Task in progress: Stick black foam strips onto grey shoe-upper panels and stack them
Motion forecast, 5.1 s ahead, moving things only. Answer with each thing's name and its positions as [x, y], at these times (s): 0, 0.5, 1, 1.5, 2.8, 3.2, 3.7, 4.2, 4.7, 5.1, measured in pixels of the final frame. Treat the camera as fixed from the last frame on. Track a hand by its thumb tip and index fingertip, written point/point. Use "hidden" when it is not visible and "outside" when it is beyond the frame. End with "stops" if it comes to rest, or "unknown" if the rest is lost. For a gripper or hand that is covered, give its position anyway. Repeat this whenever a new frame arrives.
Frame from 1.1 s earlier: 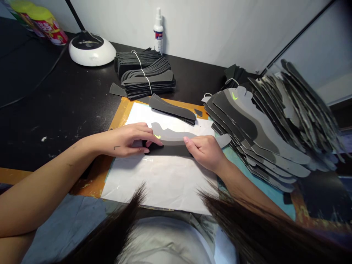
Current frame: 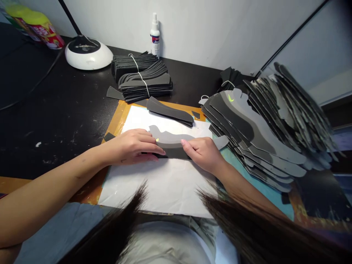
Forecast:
black foam strip: [172, 153] [170, 153] [172, 152] [171, 152] [176, 154] [181, 153] stops
left hand: [157, 158]/[164, 155] [156, 157]/[170, 149] [158, 154]/[168, 154] [156, 158]/[168, 157] [169, 150]/[162, 149] [173, 150]/[173, 149] [172, 150]/[173, 149] [176, 150]/[173, 150] stops
right hand: [181, 142]/[198, 153] [182, 141]/[198, 153] [181, 141]/[196, 154] [181, 142]/[195, 157] [183, 141]/[194, 157] [185, 140]/[193, 156] [184, 139]/[192, 155] [182, 141]/[183, 154] stops

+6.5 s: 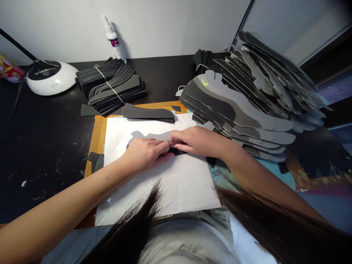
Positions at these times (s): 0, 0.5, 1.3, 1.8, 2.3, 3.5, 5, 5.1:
black foam strip: [173, 151] [173, 151] [173, 148] [173, 149] [173, 149] [174, 150] [157, 154] [154, 153]
left hand: [171, 153]/[161, 153] [170, 152]/[161, 152] [171, 152]/[159, 153] [170, 152]/[159, 152] [170, 152]/[159, 153] [170, 152]/[159, 153] [160, 140]/[153, 149] [151, 128]/[144, 139]
right hand: [176, 147]/[175, 148] [177, 147]/[176, 148] [181, 150]/[182, 141] [183, 153]/[181, 141] [188, 152]/[181, 143] [190, 150]/[180, 145] [166, 149]/[173, 140] [166, 144]/[169, 133]

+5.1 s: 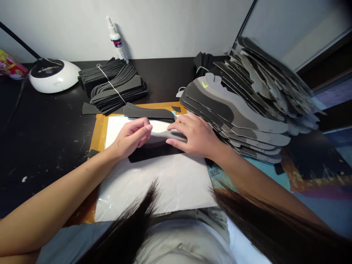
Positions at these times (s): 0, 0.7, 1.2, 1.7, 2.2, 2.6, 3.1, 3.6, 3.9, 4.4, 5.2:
grey shoe-upper panel: [159, 137] [161, 113] [150, 99] [153, 98] [153, 93] [163, 96] [174, 96] [177, 91] [172, 88] [169, 92] [173, 96]
black foam strip: [154, 151] [154, 126] [143, 112] [139, 111] [138, 111] [147, 110] [156, 110] [158, 109] [159, 105] [160, 111] [162, 113]
left hand: [151, 127]/[144, 138] [104, 100]/[114, 99] [132, 111]/[121, 112] [130, 107]/[120, 107] [127, 105]/[117, 106] [143, 114]/[133, 117] [146, 116]/[136, 106] [135, 111]/[138, 122] [144, 115]/[142, 109] [147, 119]/[144, 109] [152, 118]/[150, 115]
right hand: [166, 143]/[169, 132] [176, 124]/[179, 114] [176, 120]/[181, 106] [193, 103]/[204, 85] [201, 107]/[185, 101] [180, 113]/[173, 128] [188, 107]/[180, 124] [191, 103]/[184, 119] [192, 103]/[194, 109] [187, 112]/[192, 97] [185, 115]/[191, 104]

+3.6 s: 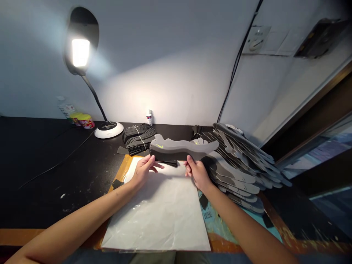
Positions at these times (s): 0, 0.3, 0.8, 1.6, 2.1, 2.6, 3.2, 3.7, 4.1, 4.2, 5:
grey shoe-upper panel: [180, 148] [178, 146] [176, 148] [178, 150] [184, 150] [188, 161] [188, 161] [186, 158] [186, 158] [185, 157] [183, 155]
black foam strip: [169, 156] [170, 154] [169, 158] [171, 159] [170, 159] [170, 167] [169, 168] [170, 166] [170, 165] [169, 165] [171, 163]
left hand: [156, 156]/[155, 163] [160, 159]/[159, 155] [162, 162]/[160, 155] [165, 161]/[163, 159] [164, 160]/[161, 158] [166, 163]/[162, 161] [165, 163]/[163, 162] [164, 163]/[160, 163] [165, 162]/[161, 163] stops
right hand: [187, 155]/[184, 164] [188, 155]/[191, 159] [186, 160]/[190, 152] [185, 162]/[190, 155] [181, 170]/[181, 170] [173, 191]/[171, 190] [169, 192]/[173, 190] [173, 189]/[174, 189] [173, 188]/[168, 181] [173, 187]/[167, 186] [176, 182]/[167, 184]

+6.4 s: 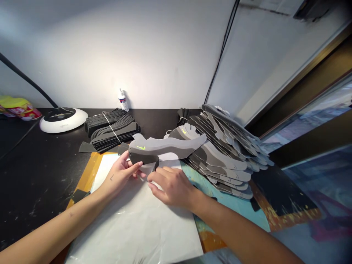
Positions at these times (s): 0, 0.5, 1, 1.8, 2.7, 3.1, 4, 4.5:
grey shoe-upper panel: [166, 147] [166, 148] [166, 147] [166, 148] [148, 170] [150, 173] [155, 172] [151, 169]
black foam strip: [153, 160] [151, 160] [151, 160] [150, 161] [140, 185] [130, 193] [132, 194] [144, 185]
left hand: [146, 162]/[140, 156] [147, 164]/[143, 153] [148, 164]/[143, 154] [144, 160]/[142, 155] [127, 182]/[137, 162] [134, 188]/[131, 186] [138, 185]/[140, 183] [143, 187]/[146, 187]
right hand: [151, 184]/[151, 183] [154, 176]/[152, 165] [161, 167]/[160, 161] [154, 177]/[152, 174] [157, 177]/[160, 177] [143, 198]/[143, 200] [139, 206]/[140, 206] [146, 189]/[145, 179]

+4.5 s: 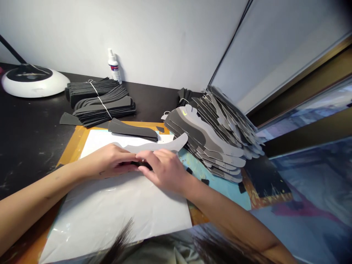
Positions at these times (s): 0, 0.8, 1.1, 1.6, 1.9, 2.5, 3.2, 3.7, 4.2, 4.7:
black foam strip: [137, 164] [132, 166] [130, 167] [130, 168] [130, 168] [129, 169] [132, 168] [133, 168] [133, 169] [137, 165]
left hand: [137, 166]/[140, 166] [136, 164]/[131, 168] [136, 164]/[131, 168] [136, 164]/[131, 168] [136, 165]/[133, 166] [137, 165]/[136, 165] [134, 163]/[136, 163] [133, 164]/[140, 165] [132, 165]/[145, 165] [133, 166]/[147, 169]
right hand: [139, 168]/[139, 158] [178, 149]/[170, 151] [178, 151]/[169, 149] [172, 155]/[169, 152] [172, 155]/[171, 156] [148, 158]/[157, 164] [150, 158]/[159, 164] [151, 157]/[157, 164] [151, 157]/[156, 164] [151, 159]/[160, 165]

